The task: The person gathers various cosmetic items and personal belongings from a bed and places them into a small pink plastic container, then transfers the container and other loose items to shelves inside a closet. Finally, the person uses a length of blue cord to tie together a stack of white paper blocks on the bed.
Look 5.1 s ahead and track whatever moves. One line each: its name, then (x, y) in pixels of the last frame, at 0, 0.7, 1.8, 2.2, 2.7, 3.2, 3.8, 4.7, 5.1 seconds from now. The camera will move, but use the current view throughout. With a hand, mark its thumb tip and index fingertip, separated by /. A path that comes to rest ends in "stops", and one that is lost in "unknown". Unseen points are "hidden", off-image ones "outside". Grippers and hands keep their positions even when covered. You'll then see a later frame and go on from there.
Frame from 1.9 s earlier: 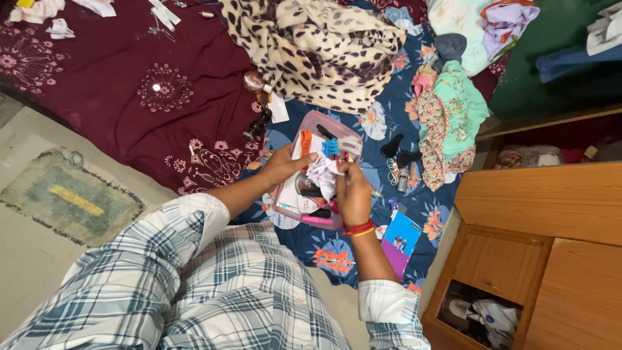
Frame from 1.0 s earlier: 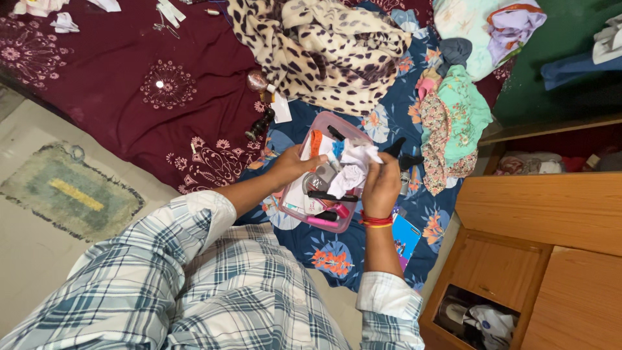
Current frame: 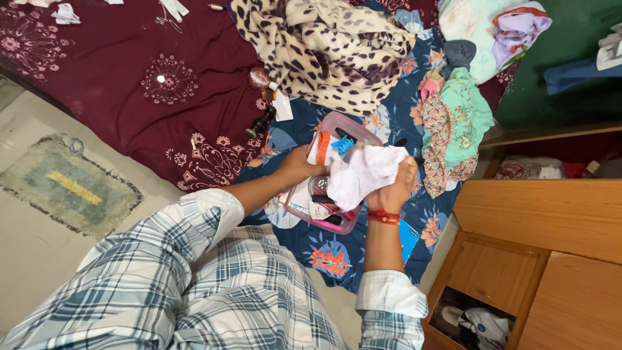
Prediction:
pink plastic container of cosmetics: (331, 173) (324, 164) (353, 164) (359, 166) (359, 170) (357, 174) (342, 163) (337, 155) (346, 154)
crumpled white paper: (363, 173) (386, 162) (377, 167) (411, 152) (400, 180) (400, 175) (391, 154) (396, 130) (421, 148)
left hand: (329, 170)/(326, 155) (323, 155)/(317, 148) (349, 149)/(337, 136) (355, 148)/(343, 136) (354, 154)/(341, 142) (354, 158)/(339, 145) (337, 143)/(324, 130) (332, 135)/(320, 123) (339, 135)/(329, 125)
right hand: (410, 159)/(402, 156) (419, 155)/(427, 160) (379, 163)/(386, 150) (409, 165)/(423, 141) (408, 183)/(416, 151) (415, 163)/(422, 148) (410, 135)/(411, 127) (420, 121)/(421, 141) (436, 124)/(432, 123)

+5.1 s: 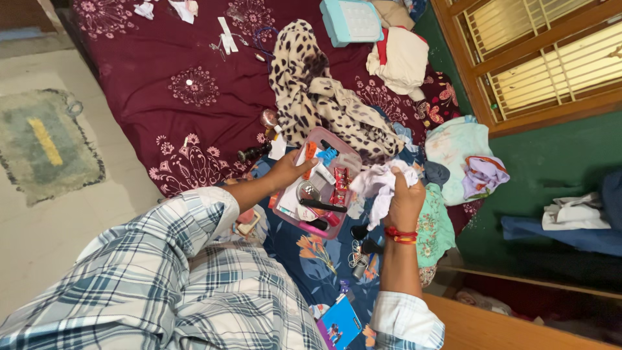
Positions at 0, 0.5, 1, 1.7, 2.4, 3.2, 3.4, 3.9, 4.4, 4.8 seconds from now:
pink plastic container of cosmetics: (317, 183) (317, 186) (310, 163) (289, 126) (326, 143) (349, 199) (345, 192) (295, 132) (269, 116) (245, 104)
crumpled white paper: (380, 187) (369, 180) (380, 147) hidden hidden hidden hidden hidden hidden hidden
small cream rectangular item: (249, 226) (249, 226) (249, 226) (249, 226) (249, 226) (249, 226) (249, 226) (250, 223) (263, 241) (263, 241)
left hand: (317, 161)/(311, 156) (316, 164)/(312, 159) (307, 140)/(305, 134) (283, 104)/(284, 105) (319, 123)/(317, 120) (345, 180)/(340, 175) (340, 173)/(337, 169) (284, 113)/(283, 113) (255, 96)/(257, 96) (229, 85)/(230, 86)
right hand: (397, 169)/(393, 168) (370, 171)/(384, 155) (376, 132)/(371, 135) (382, 59)/(392, 45) (323, 238)/(322, 234) (322, 262)/(321, 258) (302, 257)/(303, 254) (223, 222)/(226, 208) (273, 223)/(276, 218) (274, 188)/(281, 177)

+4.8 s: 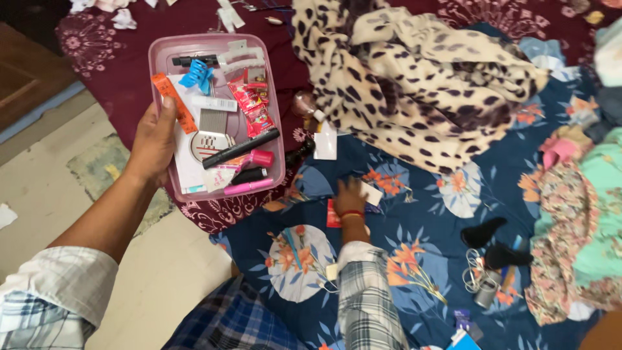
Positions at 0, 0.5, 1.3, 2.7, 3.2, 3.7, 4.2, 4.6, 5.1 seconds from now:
pink plastic container of cosmetics: (218, 117) (200, 109) (196, 109) (308, 247) (409, 344) outside outside outside outside
white envelope with purple dots: (326, 143) (326, 143) (328, 140) (410, 324) outside outside outside outside outside
small white tag: (370, 193) (387, 231) stops
left hand: (167, 99)/(186, 94) (150, 95)/(169, 91) (153, 94)/(166, 92) (261, 198)/(291, 195) (358, 289)/(383, 280) (438, 308)/(453, 303) (498, 346)/(499, 332) outside/(498, 339) outside
right hand: (334, 198)/(340, 180) (317, 166)/(316, 143) (305, 135)/(306, 129) outside/(444, 310) outside outside outside outside outside

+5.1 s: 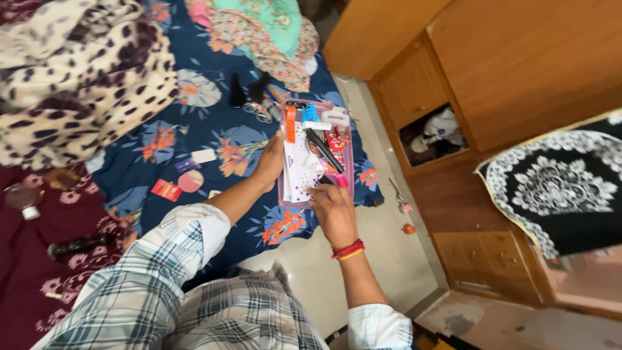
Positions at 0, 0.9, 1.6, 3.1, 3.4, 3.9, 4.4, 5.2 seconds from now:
pink plastic container of cosmetics: (316, 154) (438, 250) (519, 300) (583, 273) (578, 269) (578, 264) (577, 257) (586, 260)
white envelope with purple dots: (299, 173) (422, 251) (506, 286) (577, 261) (571, 256) (575, 250) (577, 244) (586, 249)
closet door draped with black patterned cloth: (556, 185) (556, 185) (556, 185) (556, 185) (556, 185) (556, 185) (556, 185) (577, 179)
left hand: (278, 137)/(292, 136) (428, 219)/(428, 222) (533, 269)/(522, 275) (562, 247)/(567, 241) (555, 242)/(559, 238) (554, 235)/(559, 228) (551, 237)/(556, 230) (543, 246)/(539, 240)
right hand: (312, 205)/(309, 190) (468, 290)/(449, 278) (544, 334)/(533, 323) (593, 294)/(589, 291) (588, 288)/(585, 286) (579, 278)/(576, 277) (568, 265)/(564, 264) (579, 269)/(577, 268)

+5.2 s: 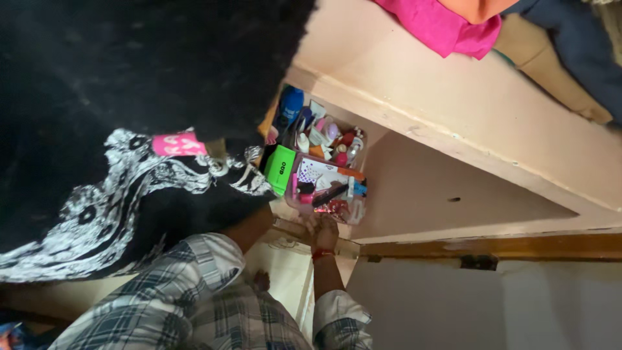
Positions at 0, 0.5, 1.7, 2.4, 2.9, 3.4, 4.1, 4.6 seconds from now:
pink plastic container of cosmetics: (326, 189) (327, 192) (328, 203) (293, 184) (305, 204) (329, 221) (310, 218) (271, 215)
white envelope with purple dots: (316, 172) (317, 177) (304, 193) (267, 162) (278, 174) (306, 190) (288, 186) (244, 185)
bright green box: (280, 168) (280, 168) (280, 168) (280, 168) (280, 168) (288, 171) (297, 171) (297, 171)
flat black case: hidden hidden (246, 170) (246, 170) (246, 170) (246, 170) (246, 165) (214, 167)
closet door draped with black patterned cloth: (136, 160) (120, 149) outside outside stops
left hand: (279, 208)/(277, 197) (272, 222)/(270, 212) (84, 305)/(72, 293) (194, 199)/(185, 173) (263, 185)/(260, 168) (282, 170)/(285, 175) (255, 192)/(244, 153) (203, 197)/(212, 159)
right hand: (325, 211)/(323, 209) (326, 216)/(320, 210) (334, 219)/(333, 215) (307, 218)/(309, 217) (314, 249)/(316, 247) (332, 267)/(334, 266) (316, 263)/(317, 260) (280, 256)/(281, 255)

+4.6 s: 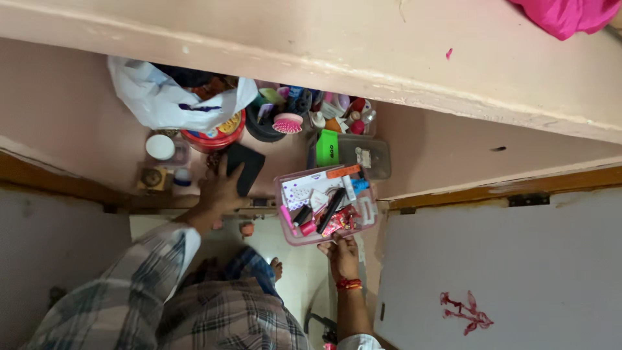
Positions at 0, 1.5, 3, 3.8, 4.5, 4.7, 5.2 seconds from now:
pink plastic container of cosmetics: (326, 203) (265, 176) (263, 173) (263, 173) (282, 167) stops
white envelope with purple dots: (305, 188) (247, 160) (251, 159) (251, 159) (270, 151) stops
bright green box: (327, 148) (327, 148) (325, 146) (399, 151) stops
flat black case: (240, 168) (195, 172) (205, 184) (215, 169) (211, 167) (213, 168) (213, 176)
left hand: (248, 204)/(241, 163) (203, 214)/(189, 169) (216, 221)/(204, 178) (219, 207)/(214, 164) (215, 205)/(210, 160) (216, 207)/(212, 163) (218, 214)/(212, 170)
right hand: (337, 235)/(337, 233) (270, 195)/(268, 194) (316, 164)/(331, 143) (337, 175)/(338, 169) (314, 180)/(318, 180) (316, 181)/(323, 179) (266, 181)/(261, 166)

